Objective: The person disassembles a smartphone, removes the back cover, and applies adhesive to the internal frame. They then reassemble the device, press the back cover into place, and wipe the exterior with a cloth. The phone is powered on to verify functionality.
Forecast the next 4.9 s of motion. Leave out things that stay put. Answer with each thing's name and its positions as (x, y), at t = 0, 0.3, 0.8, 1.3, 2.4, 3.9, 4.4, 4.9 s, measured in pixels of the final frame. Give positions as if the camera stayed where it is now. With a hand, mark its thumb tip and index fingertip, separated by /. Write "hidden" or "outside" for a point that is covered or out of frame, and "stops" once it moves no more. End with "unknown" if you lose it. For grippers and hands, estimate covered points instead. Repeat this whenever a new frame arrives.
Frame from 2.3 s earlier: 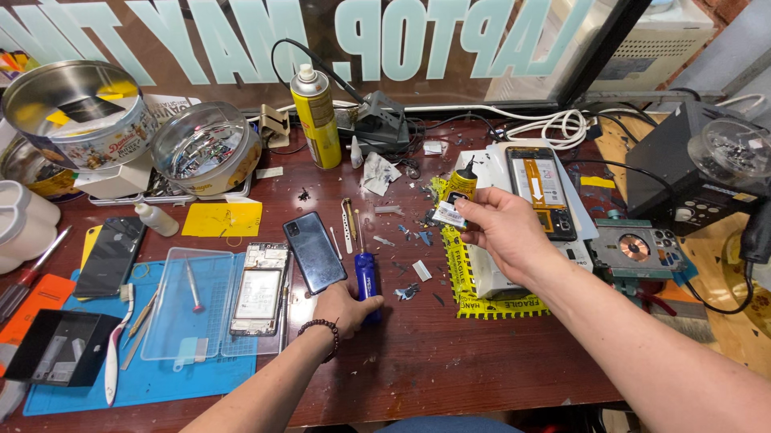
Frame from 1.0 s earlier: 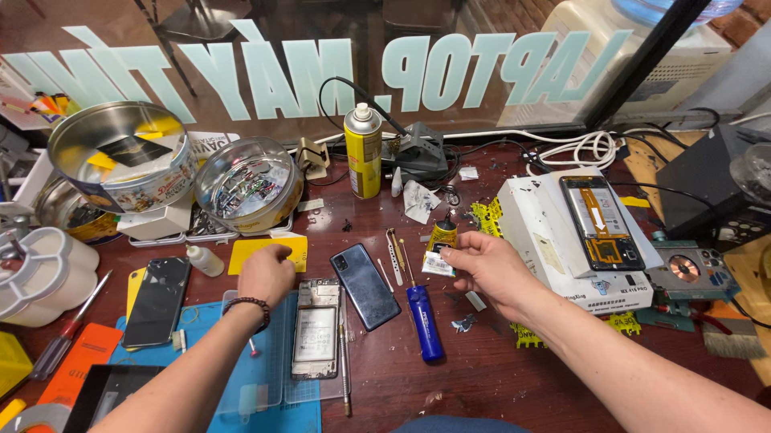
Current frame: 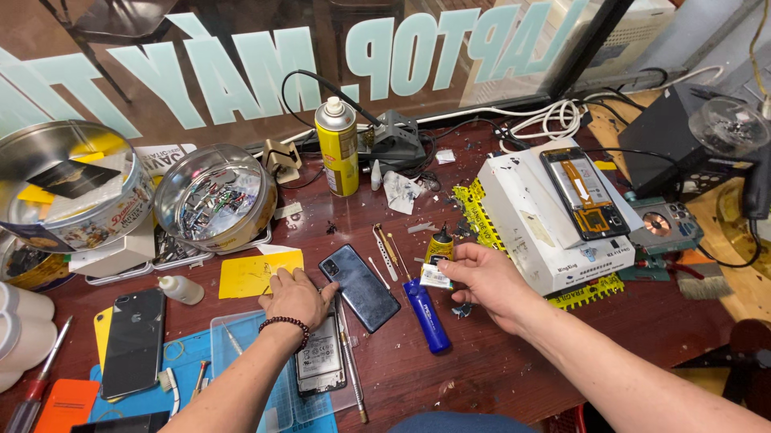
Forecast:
yellow glue tube: (437, 257) (458, 271) (461, 277) (432, 260) (215, 305) (184, 371) (219, 363) (247, 342)
clear hinged plastic case: (283, 367) (283, 367) (283, 367) (283, 367) (283, 367) (283, 367) (222, 361) (255, 354)
left hand: (336, 284)/(297, 277) (337, 283)/(299, 277) (423, 292)/(420, 274) (430, 264)/(433, 258) (228, 307)/(226, 308) (183, 372)/(190, 369) (213, 368)/(222, 365) (246, 344)/(254, 341)
right hand: (442, 265)/(439, 265) (462, 279)/(458, 278) (466, 288)/(463, 286) (438, 268)/(431, 260) (401, 302)/(380, 283) (303, 303)/(295, 277) (294, 296)/(285, 283) (284, 276)/(284, 268)

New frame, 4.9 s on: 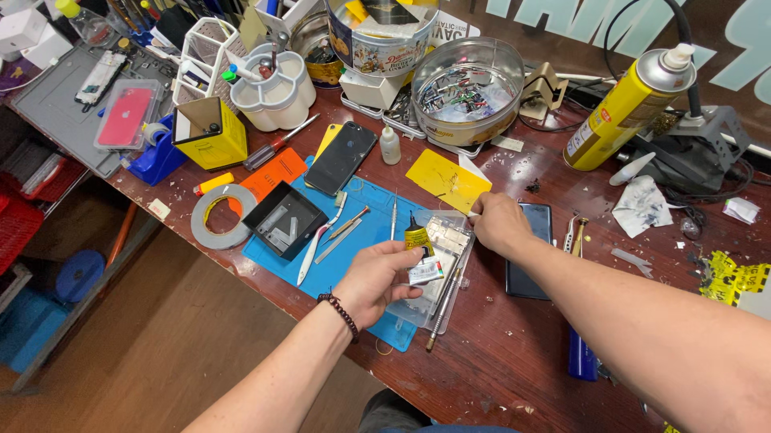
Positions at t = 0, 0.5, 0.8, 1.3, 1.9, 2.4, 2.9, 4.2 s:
yellow glue tube: (420, 249) (570, 236) (713, 256) outside outside (762, 253) outside (614, 179)
small white glue cap: (472, 215) (675, 162) outside outside outside outside outside (633, 173)
clear hinged plastic case: (436, 272) (468, 283) stops
left hand: (419, 250)/(424, 253) (573, 225)/(586, 225) (730, 246)/(745, 233) outside outside outside outside (616, 193)/(618, 163)
right hand: (473, 218)/(478, 210) (673, 164)/(662, 150) outside outside outside outside outside (646, 151)/(638, 185)

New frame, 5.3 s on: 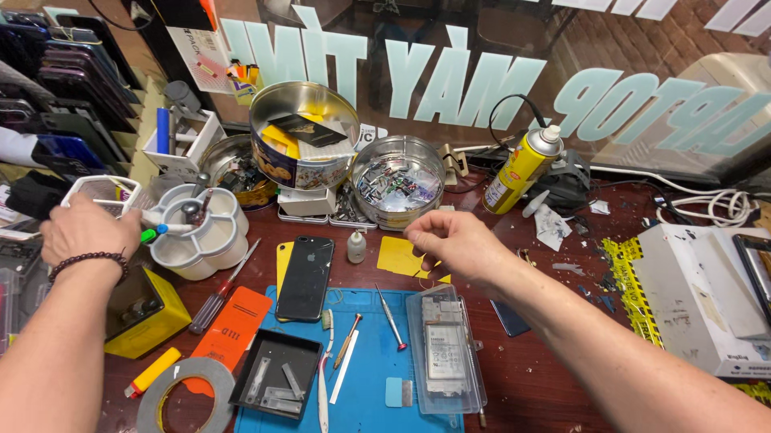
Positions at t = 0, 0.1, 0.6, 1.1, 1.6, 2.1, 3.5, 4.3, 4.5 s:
dark blue phone back cover: (507, 313) (507, 313) (490, 292) (453, 273) (451, 274) (597, 249) outside (690, 286) (689, 289)
left hand: (139, 210)/(94, 204) (158, 189)/(124, 181) (375, 239)/(377, 237) (424, 270)/(425, 273) (446, 282)/(440, 278) (541, 230)/(543, 226) (650, 183)/(620, 177) (620, 257)/(598, 241) (621, 262)/(600, 249)
right hand: (411, 237)/(410, 240) (433, 232)/(431, 236) (504, 305)/(521, 291) (446, 313)/(473, 275) (456, 291)/(462, 264) (602, 279)/(593, 292) (722, 231)/(706, 231) (665, 314)/(664, 303) (663, 319)/(664, 307)

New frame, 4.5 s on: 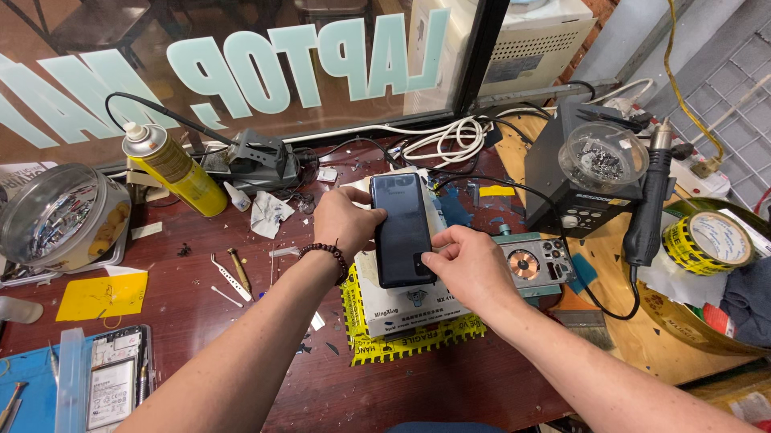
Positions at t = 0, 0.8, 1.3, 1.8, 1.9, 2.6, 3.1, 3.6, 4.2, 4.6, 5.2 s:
dark blue phone back cover: (401, 229) (400, 231) (396, 230) (392, 156) (400, 145) (406, 161) (388, 157) (299, 211) (163, 237) (156, 253) (163, 234)
smartphone body with exposed battery: (401, 232) (400, 234) (398, 232) (394, 152) (402, 135) (409, 151) (398, 151) (280, 214) (44, 239) (27, 252) (21, 236)
stained white wiping cloth: (270, 214) (270, 214) (270, 214) (270, 214) (270, 214) (270, 214) (270, 214) (299, 211) (319, 209) (331, 200) (217, 122)
left hand: (383, 212)/(371, 203) (385, 221)/(368, 222) (387, 222)/(377, 220) (371, 165)/(371, 152) (354, 149)/(359, 136) (395, 170)/(402, 149) (380, 158)/(381, 149) (288, 201)/(298, 189) (150, 227)/(163, 216) (139, 239)/(153, 230) (149, 216)/(157, 206)
right hand: (425, 258)/(436, 245) (420, 260)/(435, 248) (419, 262)/(431, 249) (434, 171)/(428, 157) (451, 152)/(443, 130) (443, 134)/(432, 120) (420, 125)/(407, 129) (323, 220)/(315, 220) (320, 204)/(327, 200) (331, 194)/(344, 196) (206, 117)/(203, 109)

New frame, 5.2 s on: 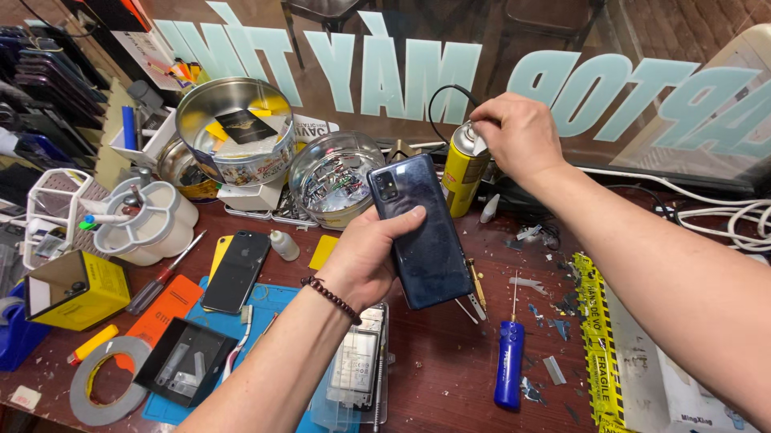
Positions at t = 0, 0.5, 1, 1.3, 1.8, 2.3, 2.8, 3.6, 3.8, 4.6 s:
dark blue phone back cover: (420, 231) (435, 231) (489, 250) (545, 242) (574, 173) (621, 195) (528, 177) (516, 138) (541, 153) (563, 259)
smartphone body with exposed battery: (420, 231) (435, 231) (489, 250) (545, 242) (574, 173) (621, 195) (528, 177) (516, 138) (541, 153) (563, 259)
stained white wiping cloth: (479, 130) (473, 133) (546, 206) outside outside outside outside outside outside (744, 213)
left hand: (419, 211)/(422, 202) (441, 218)/(443, 208) (502, 231)/(503, 218) (567, 229)/(568, 213) (586, 143)/(591, 130) (625, 160)/(641, 150) (500, 143)/(525, 142) (491, 105)/(517, 104) (516, 125)/(543, 123) (577, 225)/(592, 220)
right hand: (475, 124)/(475, 116) (474, 133)/(473, 131) (490, 167)/(484, 154) (610, 171)/(608, 155) (675, 226)/(664, 215) (724, 164)/(706, 165) (699, 250)/(683, 242) (678, 247)/(659, 248) (688, 223)/(674, 225) (621, 171)/(622, 166)

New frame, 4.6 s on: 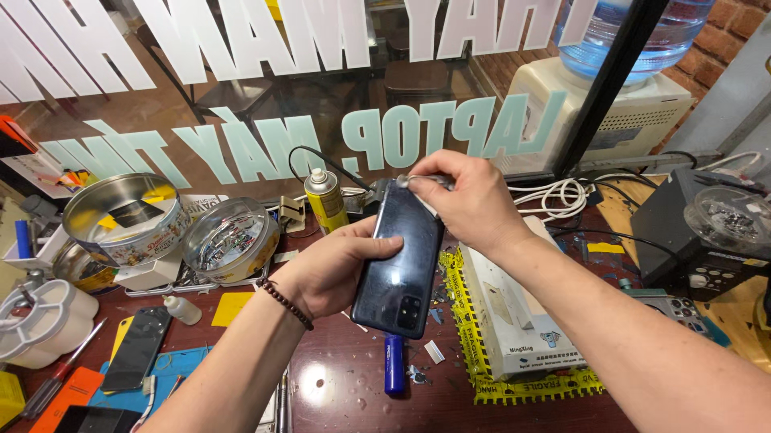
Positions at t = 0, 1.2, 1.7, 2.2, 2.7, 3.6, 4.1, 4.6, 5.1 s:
dark blue phone back cover: (399, 259) (399, 249) (309, 258) (313, 258) (313, 257) (411, 221) (365, 195) (371, 195) (418, 207)
smartphone body with exposed battery: (399, 259) (399, 249) (309, 258) (313, 258) (313, 257) (411, 221) (365, 195) (371, 195) (418, 207)
stained white wiping cloth: (416, 192) (392, 192) (356, 190) (332, 191) (314, 170) (387, 144) (404, 188) (402, 181) (491, 203)
left hand: (395, 230)/(414, 226) (399, 231)/(409, 221) (311, 239)/(312, 230) (313, 251)/(315, 239) (311, 244)/(312, 233) (378, 193)/(388, 175) (336, 173)/(360, 169) (337, 176)/(363, 172) (373, 207)/(383, 205)
right hand: (422, 187)/(424, 183) (399, 181)/(395, 177) (354, 184)/(353, 178) (331, 190)/(328, 185) (316, 169)/(312, 163) (402, 157)/(399, 149) (415, 200)/(416, 191) (418, 187)/(418, 179) (485, 177)/(482, 177)

